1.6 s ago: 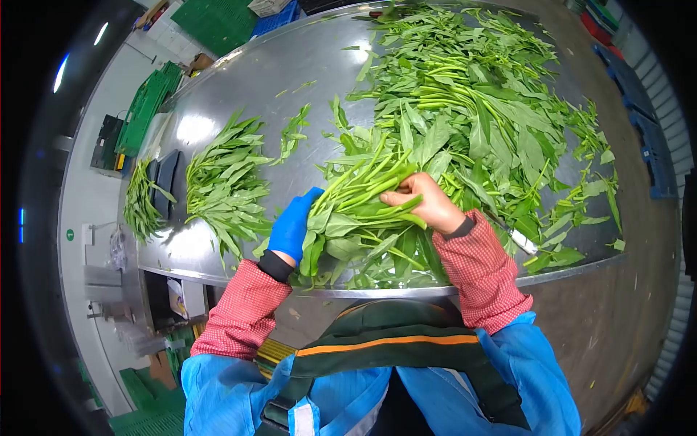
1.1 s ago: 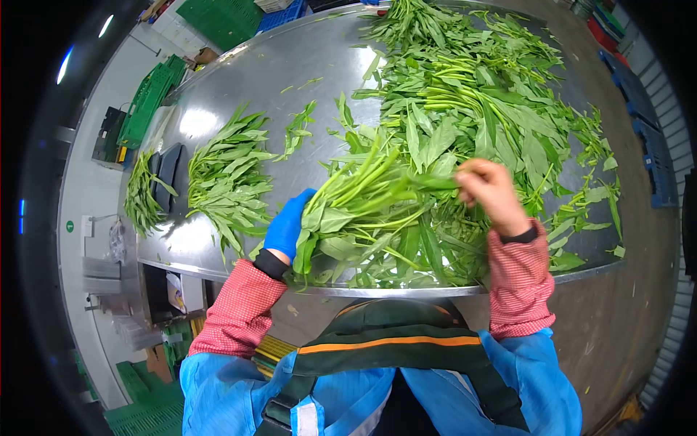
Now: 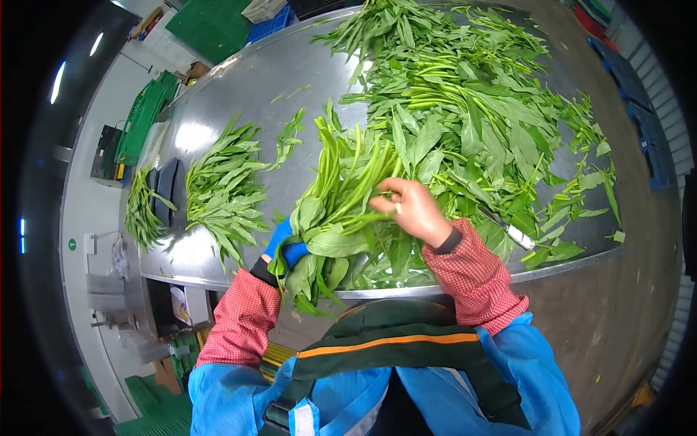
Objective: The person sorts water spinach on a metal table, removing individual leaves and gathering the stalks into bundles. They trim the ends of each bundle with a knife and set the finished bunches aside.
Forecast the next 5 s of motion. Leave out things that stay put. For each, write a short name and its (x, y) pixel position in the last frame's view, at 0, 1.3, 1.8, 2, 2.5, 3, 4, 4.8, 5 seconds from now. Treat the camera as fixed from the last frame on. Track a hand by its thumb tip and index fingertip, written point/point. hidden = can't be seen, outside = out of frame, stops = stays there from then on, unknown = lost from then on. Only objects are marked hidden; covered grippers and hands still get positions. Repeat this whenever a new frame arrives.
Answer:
bunch of water spinach: (335, 213) (315, 230) (312, 233) (318, 229) (322, 231) (327, 238) (368, 225) (364, 233) (356, 240)
left hand: (323, 243)/(320, 208) (304, 274)/(319, 256) (304, 270)/(317, 258) (308, 263)/(316, 254) (318, 268)/(319, 235) (314, 278)/(320, 253) (352, 269)/(348, 230) (343, 259)/(340, 213) (328, 219)/(326, 198)
right hand: (377, 197)/(385, 184) (434, 166)/(448, 154) (447, 141)/(460, 129) (363, 218)/(373, 185) (400, 200)/(407, 160) (436, 136)/(434, 136) (431, 163)/(384, 148) (386, 173)/(385, 162) (379, 180)/(377, 165)

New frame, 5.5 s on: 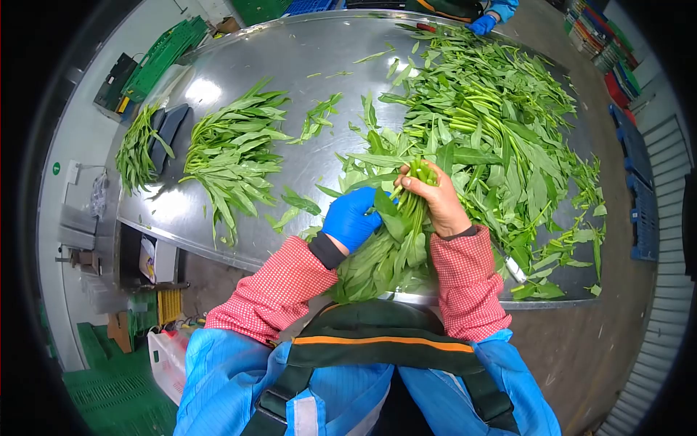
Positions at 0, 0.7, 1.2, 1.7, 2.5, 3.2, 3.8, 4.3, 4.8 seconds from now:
bunch of water spinach: (394, 231) (398, 172) (386, 133) (359, 207) (369, 220) (363, 219) (359, 222) (354, 219) (363, 221)
left hand: (380, 209)/(384, 198) (315, 151)/(293, 112) (340, 197)/(371, 195) (342, 243)/(365, 247) (346, 278)/(361, 269) (358, 279)/(361, 274) (355, 281)/(357, 279) (353, 277)/(360, 273) (354, 297)/(357, 299)
right hand: (405, 180)/(405, 168) (433, 131)/(438, 98) (386, 164)/(379, 149) (381, 278)/(386, 254) (395, 266)/(378, 269) (383, 268)/(374, 269) (394, 276)/(407, 271) (358, 283)/(362, 280) (336, 302)/(339, 296)

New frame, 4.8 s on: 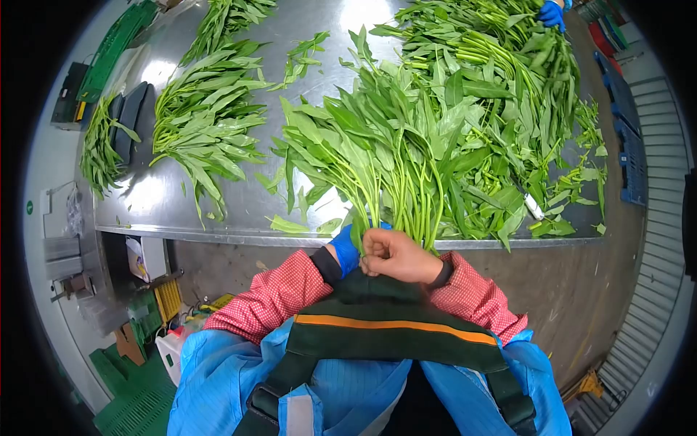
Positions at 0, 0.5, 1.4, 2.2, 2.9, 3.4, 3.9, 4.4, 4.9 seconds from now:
left hand: (377, 253)/(381, 254) (385, 234)/(392, 224) (377, 246)/(378, 231) (371, 236)/(371, 225) (373, 239)/(373, 229) (379, 231)/(382, 222) (380, 237)/(386, 222) (386, 244)/(388, 227) (386, 242)/(389, 233)
right hand: (367, 265)/(370, 257) (392, 209)/(396, 199) (401, 224)/(406, 218) (394, 244)/(396, 244) (499, 175)/(507, 168) (456, 214)/(461, 214) (392, 245)/(396, 236) (381, 275)/(389, 272) (399, 235)/(398, 238)

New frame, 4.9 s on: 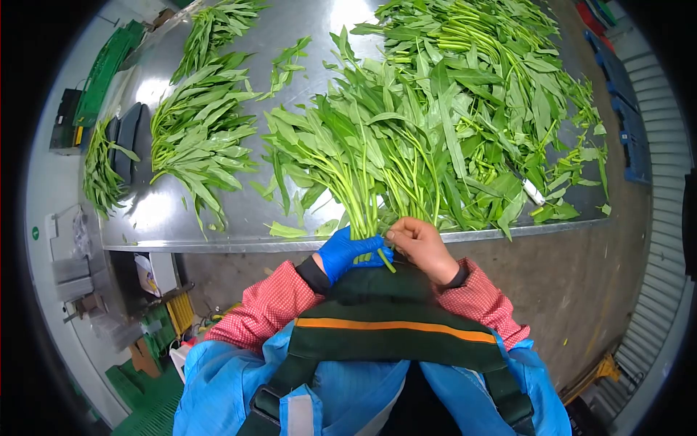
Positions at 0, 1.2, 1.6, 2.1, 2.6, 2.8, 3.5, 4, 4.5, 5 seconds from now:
bunch of water spinach: (362, 163) (370, 156) (319, 135) (349, 153) (349, 158) (349, 159) (351, 162) (347, 156) (339, 136) (341, 150)
left hand: (379, 240)/(384, 231) (377, 233)/(382, 227) (349, 206)/(358, 203) (363, 218)/(374, 207) (374, 226)/(383, 208) (375, 223)/(382, 211) (390, 220)/(398, 213) (387, 219)/(386, 210) (370, 209)/(371, 188) (380, 220)/(377, 202)
right hand: (392, 231)/(392, 235) (408, 224)/(422, 219) (484, 174)/(486, 169) (379, 222)/(388, 198) (412, 193)/(415, 198) (393, 197)/(395, 205) (402, 189)/(407, 189) (542, 159)/(525, 155) (457, 134)/(465, 136) (388, 192)/(394, 200)

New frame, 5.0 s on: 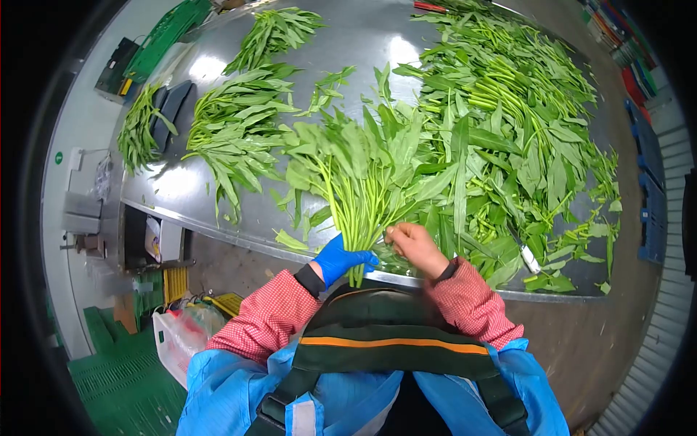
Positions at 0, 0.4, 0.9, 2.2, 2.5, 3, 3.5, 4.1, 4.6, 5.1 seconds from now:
bunch of water spinach: (354, 183) (358, 180) (363, 185) (323, 118) (303, 157) (242, 55) (253, 66) stops
bunch of water spinach: (525, 125) (525, 125) (525, 125) (525, 125) (525, 125) (525, 125) (525, 125) (525, 125) (536, 128) (533, 137)
left hand: (371, 254)/(375, 237) (384, 260)/(383, 241) (391, 249)/(394, 236) (238, 197)/(253, 177) (208, 190)/(225, 182) (224, 188)/(230, 181) (227, 188)/(234, 179) (308, 203)/(316, 191) (435, 232)/(440, 220) (455, 229)/(458, 218)
right hand: (385, 231)/(390, 240) (381, 204)/(394, 205) (394, 267)/(398, 259) (210, 213)/(181, 175) (236, 172)/(210, 146) (200, 59)/(197, 45) (211, 110)/(209, 98) (346, 169)/(356, 160) (512, 111)/(519, 100) (527, 119)/(533, 107)

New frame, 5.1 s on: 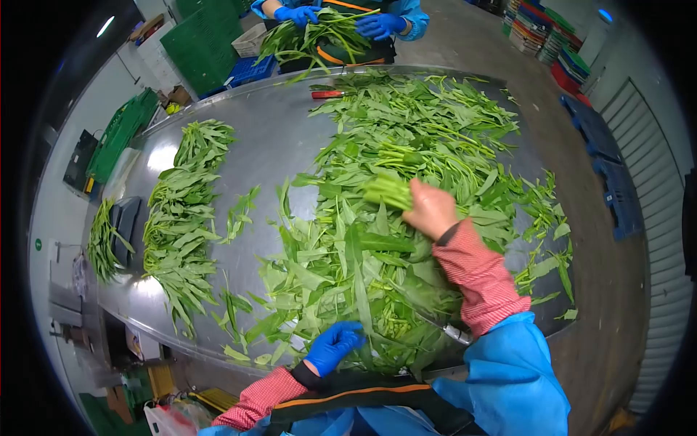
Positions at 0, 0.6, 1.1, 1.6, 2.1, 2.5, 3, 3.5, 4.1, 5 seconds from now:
bunch of water spinach: (430, 218) (424, 194) (434, 207) (416, 266) (267, 265) (325, 300) (338, 300) (300, 300) (320, 291) (286, 300)
white-handled knife: (446, 329) (446, 329) (446, 329) (447, 330) (448, 330) (448, 330) (395, 320) (429, 334) stops
left hand: (353, 339)/(357, 326) (352, 329)/(356, 318) (373, 306)/(378, 297) (396, 270)/(409, 252) (281, 254)/(290, 226) (354, 314)/(350, 299) (360, 320)/(360, 304) (328, 285)/(328, 270) (303, 322)/(293, 265) (255, 314)/(237, 279)
right hand: (412, 208)/(417, 192) (412, 178)/(420, 161) (415, 209)/(407, 188) (393, 288)/(397, 251) (455, 320)/(468, 307) (452, 337)/(455, 326) (407, 332)/(406, 328) (386, 336)/(419, 305) (308, 315)/(311, 285) (337, 294)/(347, 268)

